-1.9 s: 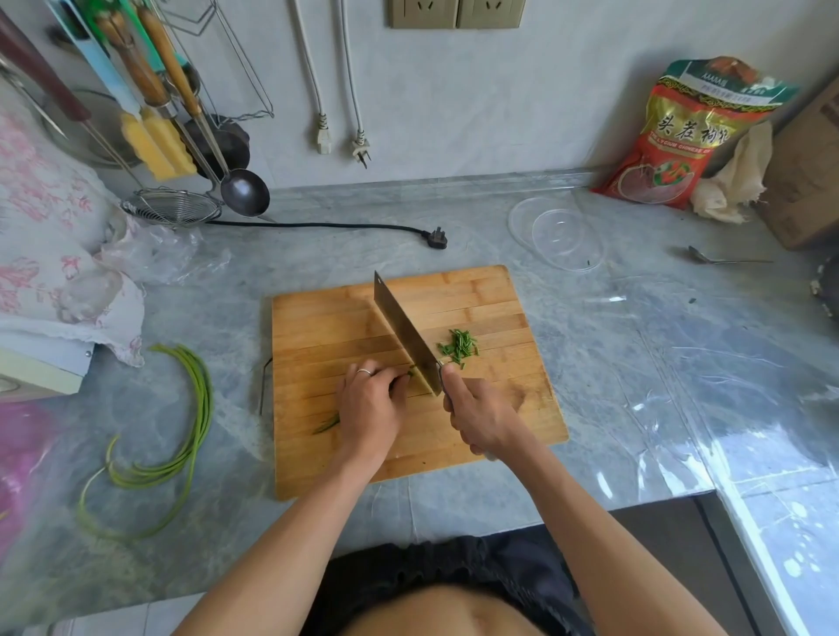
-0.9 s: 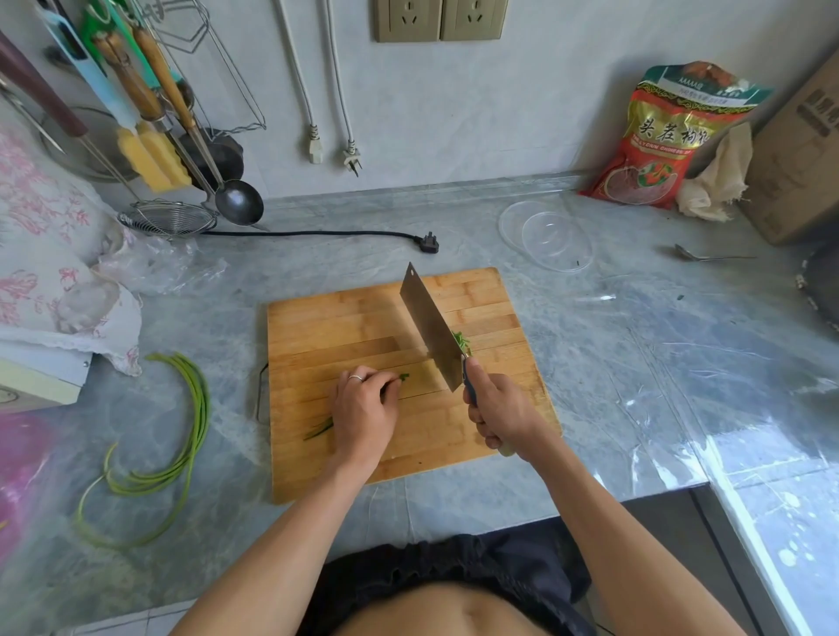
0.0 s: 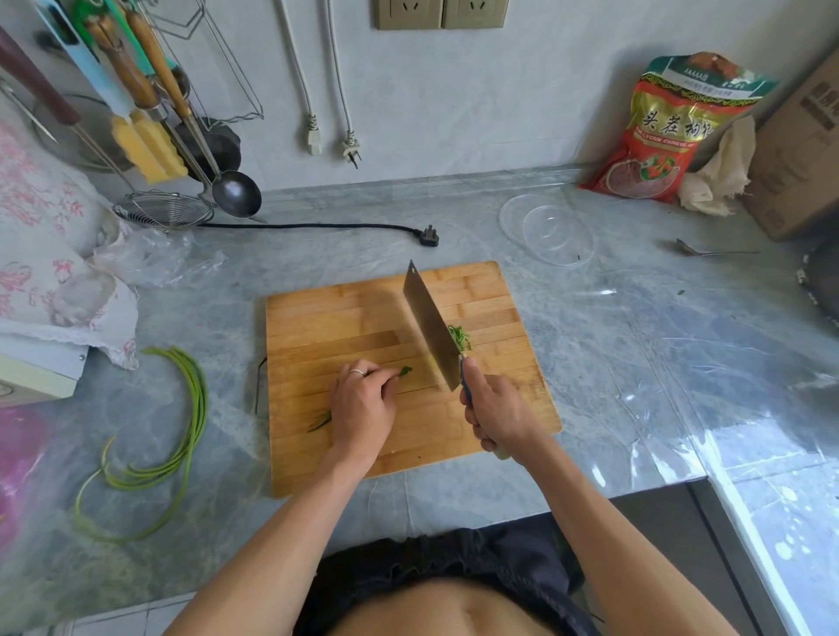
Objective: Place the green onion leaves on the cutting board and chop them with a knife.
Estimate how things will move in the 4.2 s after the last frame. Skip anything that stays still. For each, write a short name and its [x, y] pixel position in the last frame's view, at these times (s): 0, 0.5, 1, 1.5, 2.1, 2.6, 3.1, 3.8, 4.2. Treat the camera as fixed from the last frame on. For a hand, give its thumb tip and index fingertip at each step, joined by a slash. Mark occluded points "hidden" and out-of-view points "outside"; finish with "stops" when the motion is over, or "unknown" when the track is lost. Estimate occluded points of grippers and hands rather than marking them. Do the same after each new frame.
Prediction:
cleaver with blue handle: [434, 328] [414, 342] [443, 310] [410, 342] [414, 344] [408, 338] [413, 344] [425, 326] [421, 338]
small bunch of green onion leaves: [388, 380] [386, 384] [406, 367] [400, 372] stops
left hand: [389, 383]/[395, 371] [381, 385]/[392, 374] [410, 367]/[415, 359] [403, 368]/[413, 364] [406, 368]/[414, 368] [405, 371]/[413, 370] [406, 367]/[415, 367] [402, 374]/[407, 371] [396, 372]/[407, 367]
right hand: [466, 354]/[466, 405] [452, 365]/[452, 414] [475, 342]/[478, 394] [449, 378]/[457, 418] [447, 382]/[455, 424] [436, 377]/[446, 417] [442, 388]/[452, 427] [453, 359]/[462, 411] [454, 374]/[463, 428]

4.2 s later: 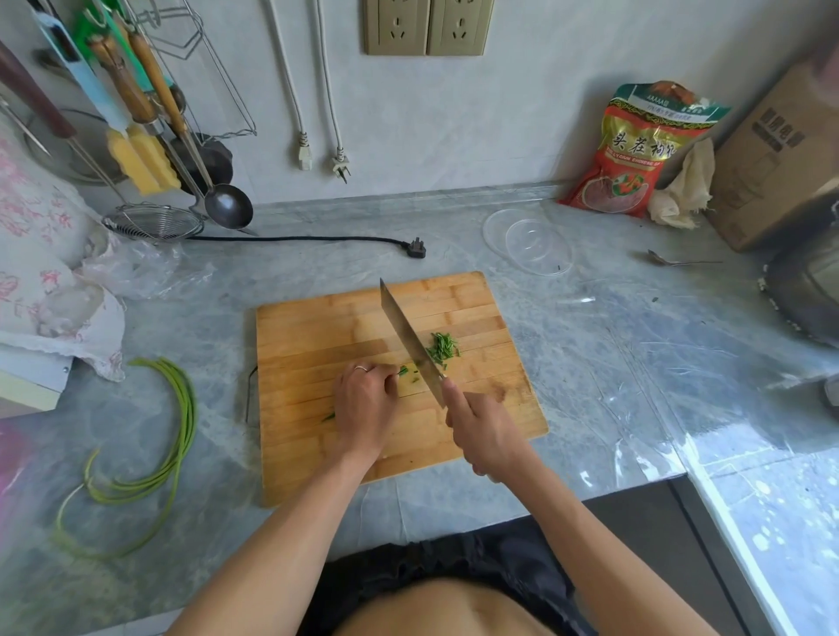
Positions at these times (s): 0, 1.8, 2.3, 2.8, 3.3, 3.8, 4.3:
cleaver with blue handle: [413, 342] [390, 353] [387, 348] [387, 334] [402, 340] [400, 355] [400, 357]
right hand: [445, 375]/[455, 429] [418, 397]/[438, 433] [412, 386]/[435, 425] [428, 380]/[427, 382] [430, 371]/[440, 421] [430, 387]/[444, 440] [434, 393]/[452, 445]

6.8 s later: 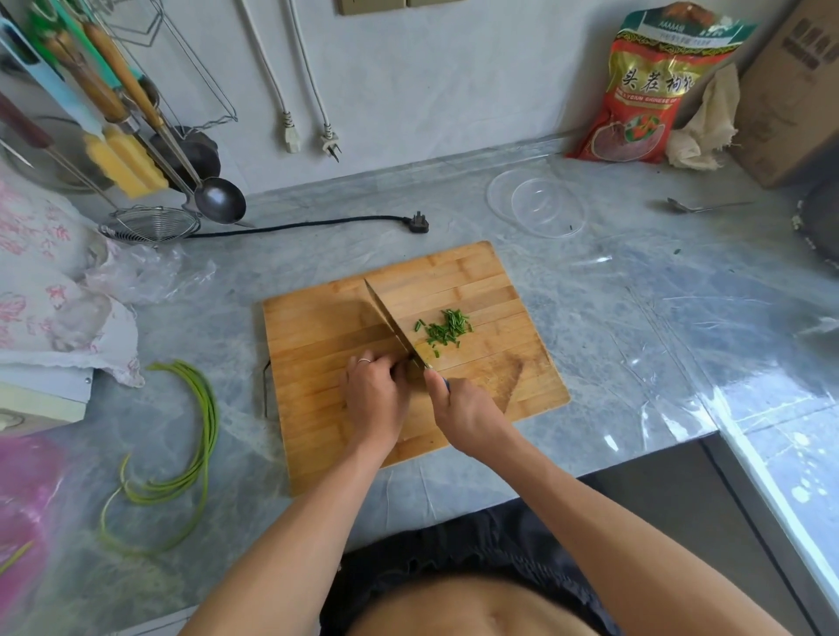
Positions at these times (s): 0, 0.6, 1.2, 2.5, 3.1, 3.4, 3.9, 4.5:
cleaver with blue handle: [396, 327] [414, 302] [410, 343] [405, 359] [401, 354] [389, 340] [385, 334] [405, 307]
right hand: [424, 370]/[439, 408] [444, 330]/[458, 378] [447, 374]/[465, 421] [446, 402]/[457, 440] [438, 405]/[448, 436] [463, 397]/[454, 386] [453, 380]/[440, 378] [432, 338]/[442, 384]

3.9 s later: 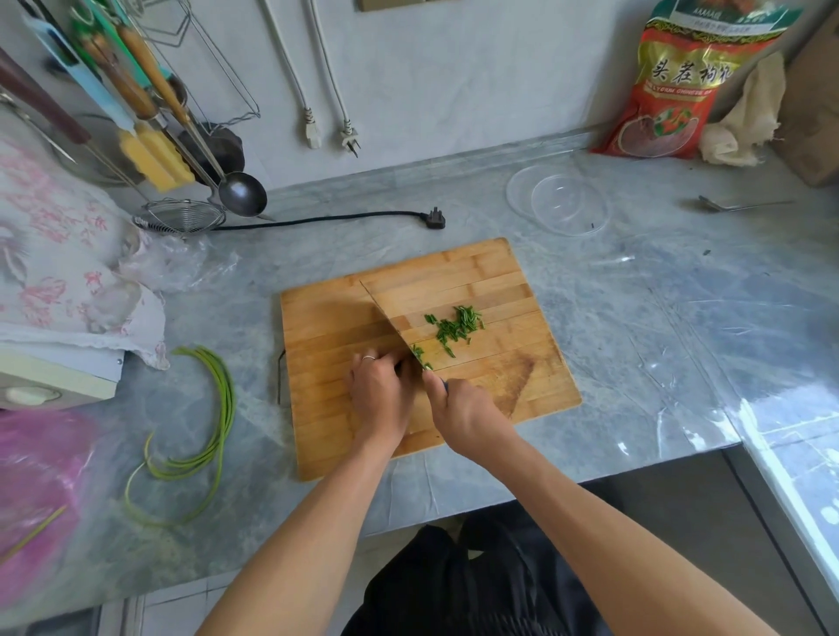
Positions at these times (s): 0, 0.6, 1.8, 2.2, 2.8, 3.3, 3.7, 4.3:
cleaver with blue handle: [395, 328] [414, 301] [430, 336] [429, 327] [435, 330] [440, 334] [446, 334] [461, 310]
left hand: [404, 360]/[414, 369] [406, 363]/[412, 359] [432, 326]/[460, 311] [433, 331]/[476, 336] [447, 322]/[488, 321] [414, 312]/[427, 310] [436, 307]/[449, 300] [437, 284]/[448, 273]
right hand: [460, 376]/[448, 374] [440, 333]/[448, 379] [458, 380]/[495, 389] [462, 373]/[497, 388] [470, 375]/[507, 388] [464, 373]/[499, 384] [469, 373]/[503, 383] [494, 347]/[512, 390]

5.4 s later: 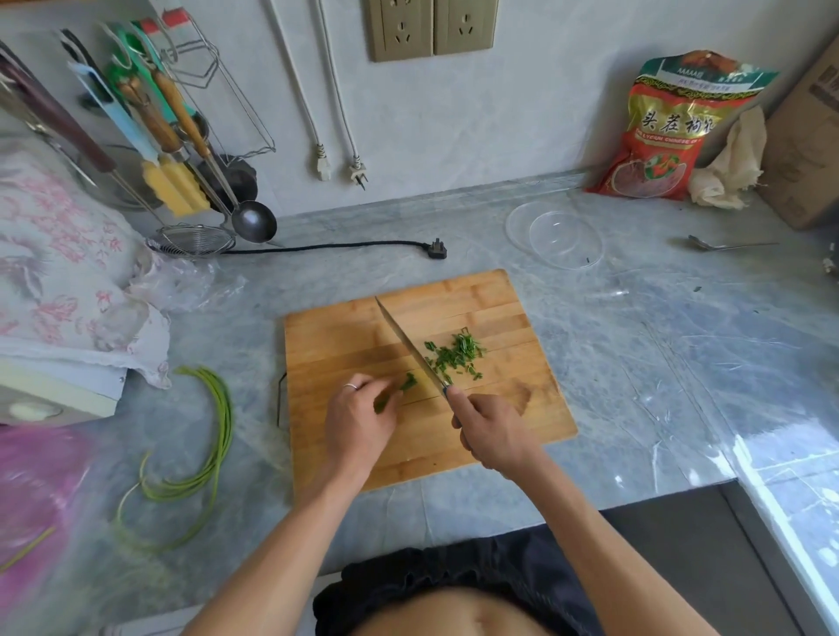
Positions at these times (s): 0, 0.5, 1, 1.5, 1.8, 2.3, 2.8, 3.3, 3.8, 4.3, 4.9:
cleaver with blue handle: [414, 349] [398, 368] [393, 377] [390, 370] [391, 365] [413, 332] [389, 356] [382, 344] [377, 320] [385, 339] [385, 348]
right hand: [448, 381]/[463, 432] [439, 399]/[460, 441] [445, 404]/[457, 448] [426, 411]/[449, 445] [425, 406]/[442, 440] [440, 373]/[460, 418] [432, 386]/[440, 421] [416, 381]/[432, 421] [413, 363]/[425, 408] [422, 374]/[428, 423] [420, 381]/[440, 431]

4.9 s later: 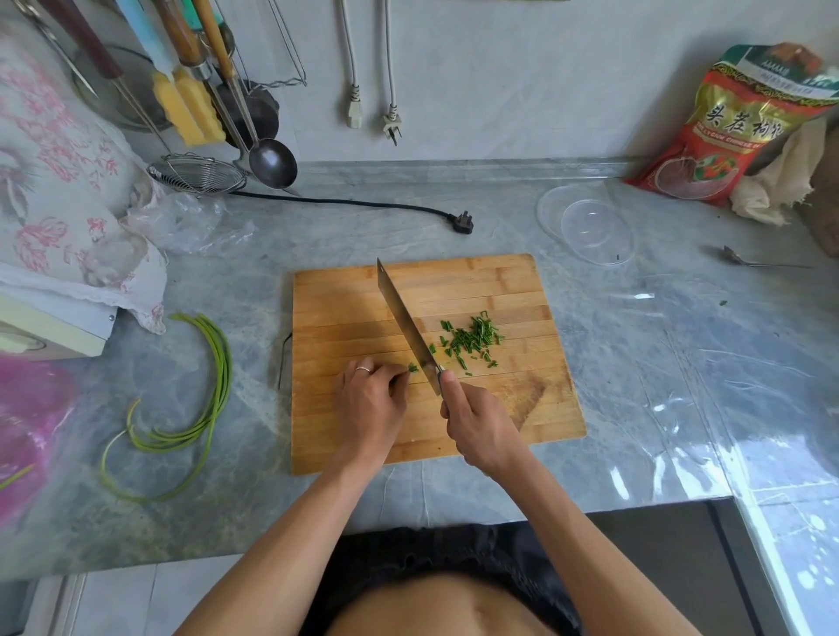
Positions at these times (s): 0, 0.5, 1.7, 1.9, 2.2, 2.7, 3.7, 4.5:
cleaver with blue handle: [409, 325] [404, 351] [394, 340] [392, 337] [380, 316] [383, 299] [398, 342] [469, 320]
small bunch of green onion leaves: [405, 372] [396, 379] [396, 382] [397, 383] [396, 381] [396, 381] [386, 382] [407, 371]
pile of chopped green onion: [472, 338] [472, 338] [472, 338] [472, 338] [472, 338] [472, 338] [472, 338] [493, 332]
left hand: [404, 376]/[403, 372] [404, 374]/[407, 374] [401, 376]/[407, 382] [400, 380]/[407, 384] [403, 381]/[406, 385] [403, 380]/[408, 379] [387, 384]/[389, 380] [407, 373]/[411, 368]
right hand: [444, 367]/[454, 418] [442, 398]/[448, 436] [432, 386]/[429, 411] [422, 384]/[432, 418] [409, 358]/[416, 402] [410, 343]/[419, 394] [437, 372]/[438, 424] [503, 349]/[496, 400]

